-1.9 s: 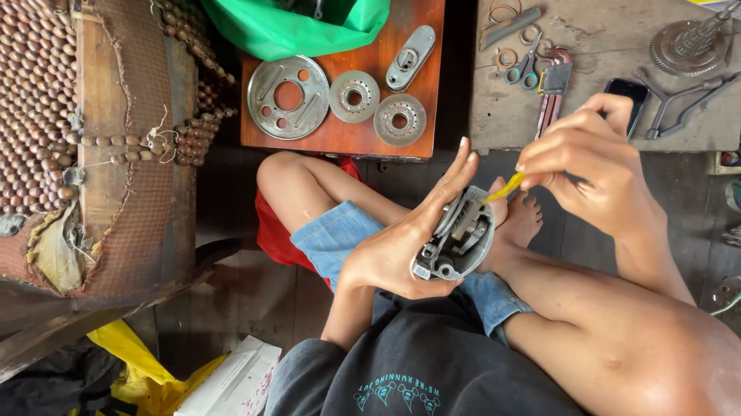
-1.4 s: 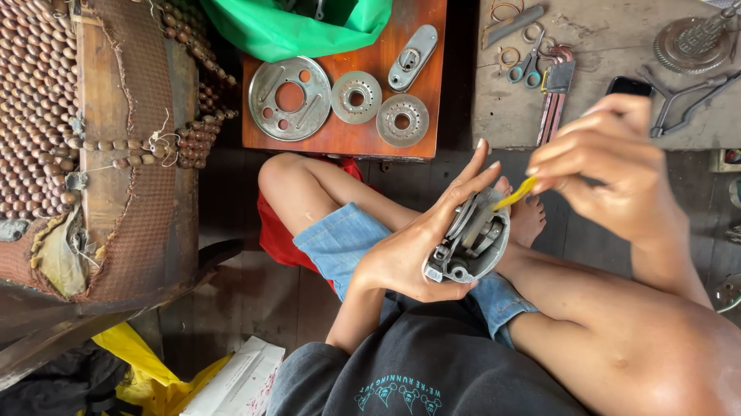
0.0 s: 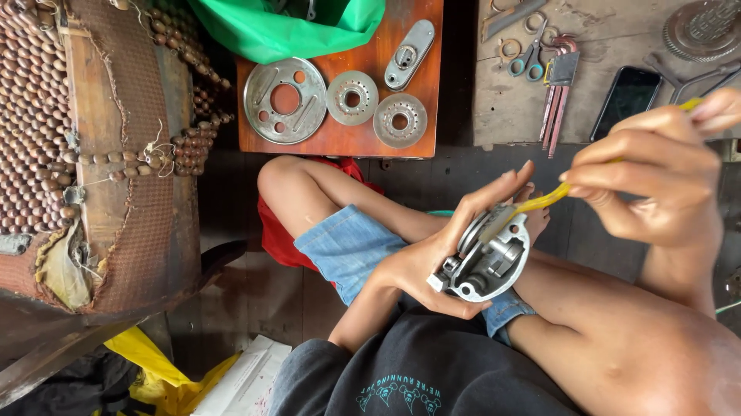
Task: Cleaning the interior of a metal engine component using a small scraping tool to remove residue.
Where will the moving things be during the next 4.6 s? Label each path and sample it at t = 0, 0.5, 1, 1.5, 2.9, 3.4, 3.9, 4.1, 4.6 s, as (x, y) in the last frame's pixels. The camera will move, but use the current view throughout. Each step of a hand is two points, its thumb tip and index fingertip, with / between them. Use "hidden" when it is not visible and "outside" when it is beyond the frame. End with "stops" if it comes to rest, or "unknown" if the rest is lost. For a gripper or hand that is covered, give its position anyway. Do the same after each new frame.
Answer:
gray metal engine housing: (483, 253) (483, 256) (482, 247) (483, 242) (473, 234) (473, 230) (479, 229) stops
yellow-handled small brush: (579, 183) (557, 186) (525, 201) (529, 192) (514, 190) (515, 179) (509, 182) (509, 182) (535, 168)
left hand: (489, 304)/(507, 176) (482, 308)/(513, 194) (482, 298)/(509, 182) (485, 288)/(508, 183) (479, 277)/(494, 172) (478, 275)/(491, 165) (482, 268)/(494, 159) stops
right hand: (562, 172)/(571, 184) (547, 170)/(558, 190) (517, 193)/(519, 207) (523, 183)/(531, 203) (506, 175)/(508, 195) (513, 159)/(516, 174) (505, 169)/(502, 185) (502, 171)/(505, 185) (518, 156)/(530, 177)

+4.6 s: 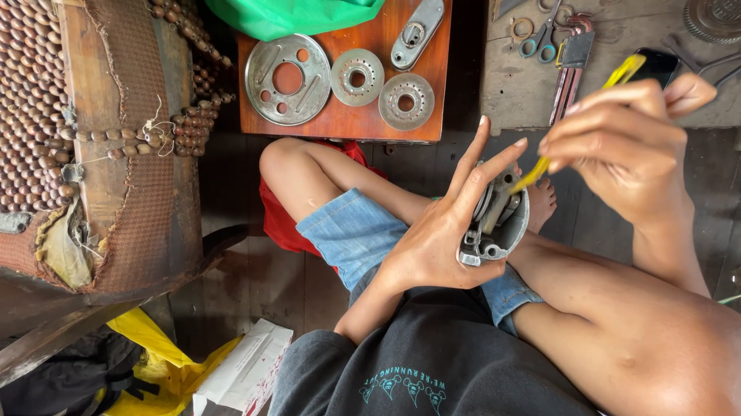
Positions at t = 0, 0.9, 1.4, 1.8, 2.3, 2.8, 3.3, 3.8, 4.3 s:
yellow-handled small brush: (553, 155) (554, 146) (537, 154) (541, 150) (543, 144) (531, 162) (525, 167) (583, 134) (601, 126)
left hand: (495, 261)/(515, 145) (495, 266)/(519, 148) (493, 264)/(513, 148) (496, 256)/(515, 143) (497, 262)/(516, 144) (495, 262)/(516, 146) (499, 270)/(506, 151) (502, 279)/(508, 155) (504, 264)/(510, 145)
right hand: (536, 142)/(548, 165) (543, 135)/(543, 143) (530, 152)/(529, 156) (536, 148)/(535, 150) (544, 141)/(539, 142) (530, 164)/(528, 161) (528, 165)/(521, 165) (589, 127)/(618, 122) (606, 126)/(640, 105)

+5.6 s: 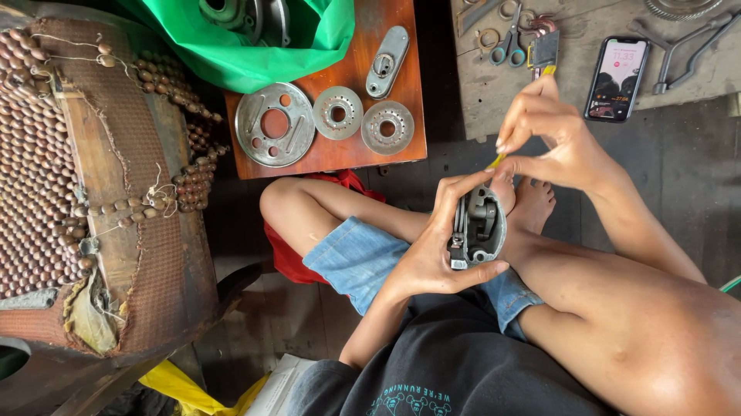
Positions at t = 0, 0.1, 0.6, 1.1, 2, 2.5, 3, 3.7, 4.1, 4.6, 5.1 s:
yellow-handled small brush: (508, 147) (510, 157) (504, 155) (504, 146) (512, 145) (506, 150) (504, 167) (510, 169) (507, 170) (498, 175) (501, 173)
left hand: (499, 267)/(488, 175) (493, 264)/(487, 173) (492, 260)/(489, 173) (487, 257)/(485, 161) (478, 268)/(489, 174) (477, 267)/(489, 175) (478, 269)/(490, 176) (477, 272)/(495, 175) (476, 270)/(496, 180) (471, 268)/(489, 179) (469, 263)/(481, 174)
right hand: (493, 176)/(511, 160) (493, 191)/(510, 174) (490, 184)/(504, 165) (489, 184)/(495, 111) (495, 184)/(502, 119) (491, 186)/(497, 122) (492, 202)/(493, 140) (497, 209)/(503, 141) (497, 205)/(502, 136) (490, 211)/(491, 141) (487, 211)/(491, 144)

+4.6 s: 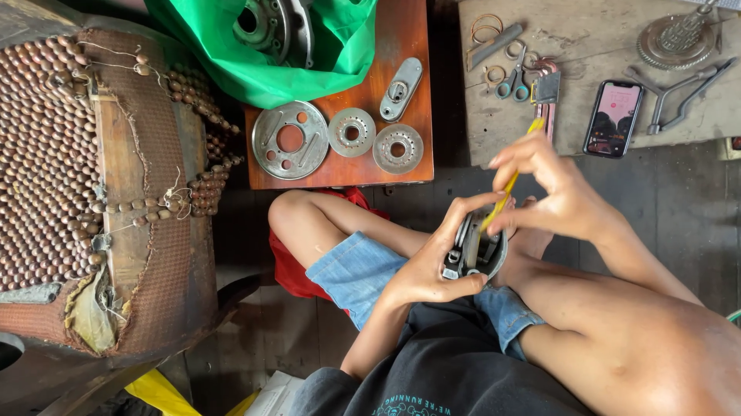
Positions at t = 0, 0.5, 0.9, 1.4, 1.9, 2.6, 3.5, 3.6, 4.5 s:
yellow-handled small brush: (504, 196) (507, 194) (512, 186) (514, 177) (515, 181) (502, 192) (515, 176) (510, 188) (506, 191)
left hand: (477, 282)/(498, 198) (475, 278)/(490, 194) (477, 275)/(483, 180) (477, 278)/(480, 173) (478, 281)/(493, 189) (475, 282)/(490, 189) (484, 277)/(486, 182) stops
right hand: (495, 231)/(499, 165) (492, 230)/(499, 167) (491, 221)/(504, 159) (493, 209)/(512, 142) (499, 213)/(515, 147) (488, 231)/(493, 167) (489, 210)/(501, 149) (485, 219)/(496, 159) (486, 220)/(495, 159)

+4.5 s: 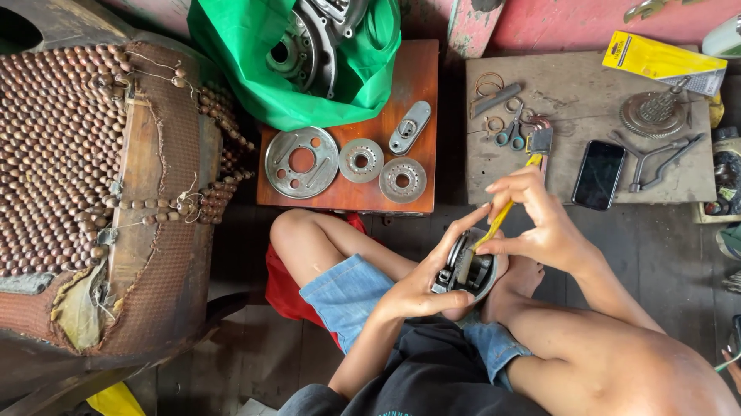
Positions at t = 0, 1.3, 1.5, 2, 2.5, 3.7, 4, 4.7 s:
yellow-handled small brush: (498, 221) (502, 220) (513, 205) (508, 212) (498, 222) (501, 218) (501, 223) (506, 209)
right hand: (478, 246)/(489, 190) (479, 248)/(491, 186) (493, 228)/(508, 167) (490, 240)/(504, 172) (479, 249)/(492, 186) (480, 245)/(496, 182) (480, 251)/(493, 186) (488, 231)/(501, 173)

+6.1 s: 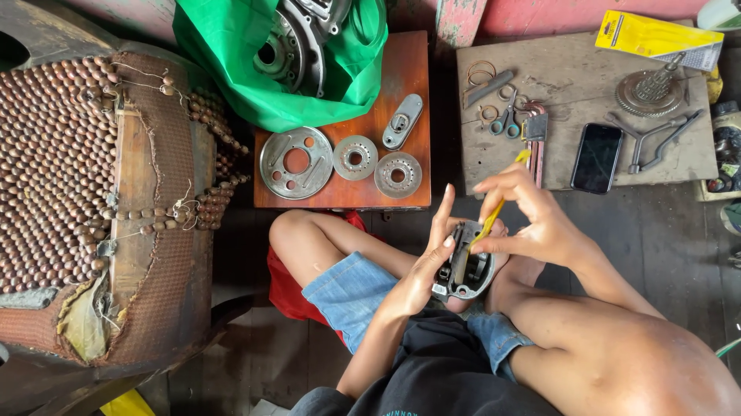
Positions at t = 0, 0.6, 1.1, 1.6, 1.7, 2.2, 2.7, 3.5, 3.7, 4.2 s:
gray metal engine housing: (464, 261) (465, 271) (466, 256) (477, 267) (477, 265) (483, 270) (476, 272) stops
yellow-handled small brush: (491, 220) (498, 215) (524, 194) (517, 206) (518, 210) (524, 202) (515, 194) (505, 193) (500, 212) (502, 217)
left hand: (446, 241)/(446, 190) (464, 246)/(464, 197) (479, 255)/(436, 184) (508, 302)/(486, 240) (509, 299)/(486, 237) (517, 310)/(491, 246) (442, 235)/(493, 247) (437, 230)/(483, 245) (440, 233)/(471, 221) (441, 228)/(481, 232)
right hand: (472, 249)/(478, 190) (481, 243)/(485, 176) (501, 214)/(519, 162) (488, 208)/(489, 188) (491, 204)/(496, 184) (497, 200)/(509, 174) (495, 187)/(506, 156) (485, 193)/(493, 162) (474, 205)/(478, 181) (482, 213)/(486, 184)

